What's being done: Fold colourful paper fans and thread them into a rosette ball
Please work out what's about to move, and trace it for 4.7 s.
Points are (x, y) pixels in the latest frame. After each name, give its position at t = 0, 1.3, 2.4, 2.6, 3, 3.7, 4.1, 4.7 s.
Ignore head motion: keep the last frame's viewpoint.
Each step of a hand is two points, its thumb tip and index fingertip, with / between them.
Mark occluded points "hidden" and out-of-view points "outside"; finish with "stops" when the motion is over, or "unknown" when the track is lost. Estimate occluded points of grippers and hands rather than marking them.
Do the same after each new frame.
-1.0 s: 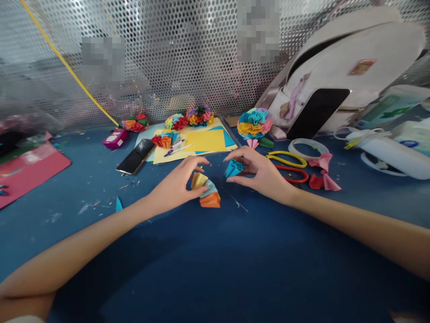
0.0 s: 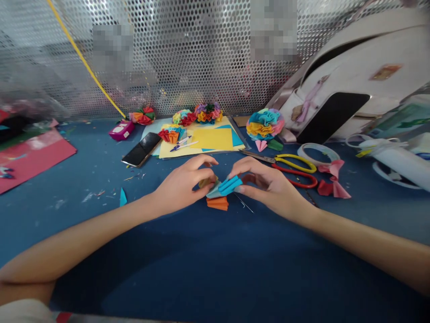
blue pleated paper fan: (230, 186) (222, 206) (227, 200) (228, 203) (230, 219) (230, 211) (235, 203) (225, 206)
left hand: (211, 183)/(215, 187) (214, 196)/(215, 193) (220, 190)/(218, 190) (221, 195)/(220, 196) (221, 209)/(227, 214) (210, 178)/(208, 181) (215, 191)/(211, 192) (214, 193)/(215, 196)
right hand: (234, 187)/(230, 179) (228, 194)/(227, 197) (233, 187)/(231, 191) (234, 190)/(232, 194) (240, 206)/(233, 209) (231, 201)/(232, 201) (237, 194)/(238, 193) (228, 195)/(222, 190)

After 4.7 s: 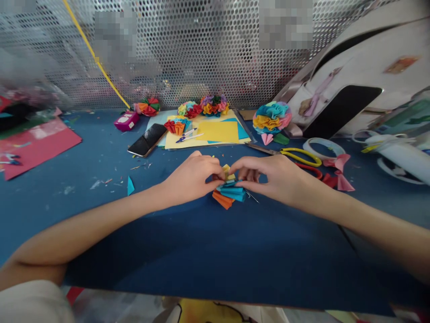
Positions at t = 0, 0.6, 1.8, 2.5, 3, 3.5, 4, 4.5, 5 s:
left hand: (222, 181)/(222, 184) (219, 182)/(219, 186) (221, 174)/(229, 175) (225, 178)/(229, 177) (221, 176)/(233, 180) (226, 180)/(229, 181) (224, 173)/(232, 171) (229, 176)/(231, 177) (227, 176)/(232, 178)
right hand: (236, 183)/(231, 177) (233, 180)/(235, 186) (235, 176)/(241, 180) (232, 176)/(240, 179) (239, 174)/(241, 180) (236, 177)/(249, 183) (239, 177)/(243, 180) (237, 178)/(241, 181) (240, 176)/(244, 182)

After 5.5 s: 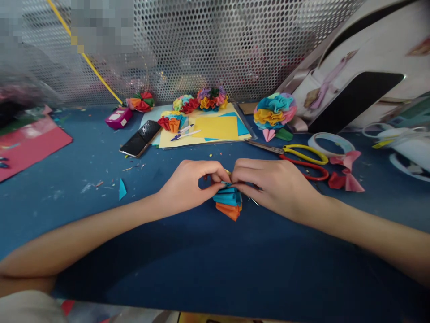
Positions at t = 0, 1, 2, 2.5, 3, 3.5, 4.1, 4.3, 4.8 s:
multicoloured folded paper rosette: (228, 196) (230, 200) (230, 202) (231, 203) (232, 205) (230, 205) (219, 173) stops
blue pleated paper fan: (228, 197) (230, 200) (230, 197) (231, 201) (232, 202) (232, 207) (216, 172) (216, 176) (216, 172)
thin metal needle: (255, 201) (255, 201) (255, 201) (255, 201) (255, 201) (255, 201) (241, 182) (245, 186) (247, 182)
left hand: (220, 183)/(227, 185) (220, 188)/(223, 184) (220, 188)/(224, 186) (219, 189)/(223, 190) (219, 187)/(226, 191) (221, 192)/(225, 194) (207, 164)/(216, 165) stops
right hand: (234, 180)/(240, 189) (231, 182)/(233, 182) (238, 178)/(235, 184) (235, 181)/(234, 184) (238, 182)/(237, 187) (231, 189)/(234, 190) (248, 186)/(250, 186) (257, 182)/(257, 187) (257, 179)/(255, 183)

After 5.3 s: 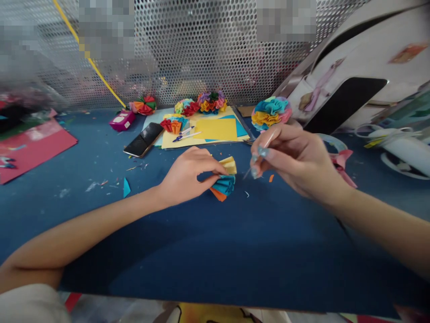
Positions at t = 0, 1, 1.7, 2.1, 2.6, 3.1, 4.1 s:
multicoloured folded paper rosette: (224, 179) (225, 187) (225, 191) (221, 198) stops
blue pleated paper fan: (224, 185) (226, 186) (225, 190) (222, 195) (222, 191) (223, 192) (224, 199)
thin metal needle: (248, 171) (234, 174) (232, 177) (231, 180) (231, 175) (233, 177) hidden
left hand: (220, 172)/(225, 177) (221, 174)/(222, 180) (225, 177)/(228, 183) (225, 180)/(223, 187) (220, 176)/(224, 184) (221, 181)/(221, 186) (224, 186)/(223, 184)
right hand: (258, 151)/(263, 152) (240, 173)/(234, 177) unknown

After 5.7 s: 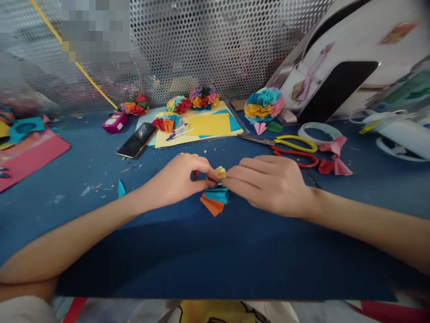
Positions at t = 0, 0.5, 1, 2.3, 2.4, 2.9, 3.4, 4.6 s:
multicoloured folded paper rosette: (216, 192) (216, 178) (217, 178) (221, 147) (222, 149) (222, 163) stops
blue pleated paper fan: (218, 195) (218, 187) (216, 182) (206, 154) (209, 159) (216, 170) (216, 168) (218, 176)
left hand: (211, 184)/(218, 188) (215, 174)/(216, 178) (213, 172)/(218, 175) (207, 153)/(206, 146) (206, 153)/(209, 150) (209, 166)/(210, 162) (206, 170)/(213, 164) (210, 172)/(212, 167)
right hand: (230, 182)/(230, 187) (225, 173)/(228, 177) (226, 172)/(230, 172) (228, 163)/(223, 166) (230, 161)/(221, 150) (224, 178)/(222, 137) (226, 176)/(220, 145) (228, 177)/(219, 147)

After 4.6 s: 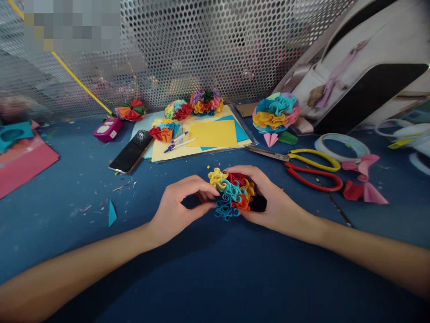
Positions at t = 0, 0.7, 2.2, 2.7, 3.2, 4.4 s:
multicoloured folded paper rosette: (232, 193) (232, 195) (232, 199) (225, 216) (225, 212) (224, 210)
blue pleated paper fan: (225, 209) (221, 205) hidden (225, 229) (227, 223) (226, 214)
left hand: (216, 202)/(218, 198) (213, 199)/(210, 188) (226, 213)/(241, 212) (214, 206)/(228, 203) (215, 204)/(220, 210) (213, 199)/(217, 202)
right hand: (237, 207)/(226, 172) (237, 208)/(225, 179) (237, 213)/(236, 204) (232, 208)/(239, 209) (231, 209)/(231, 202) (238, 205)/(229, 201)

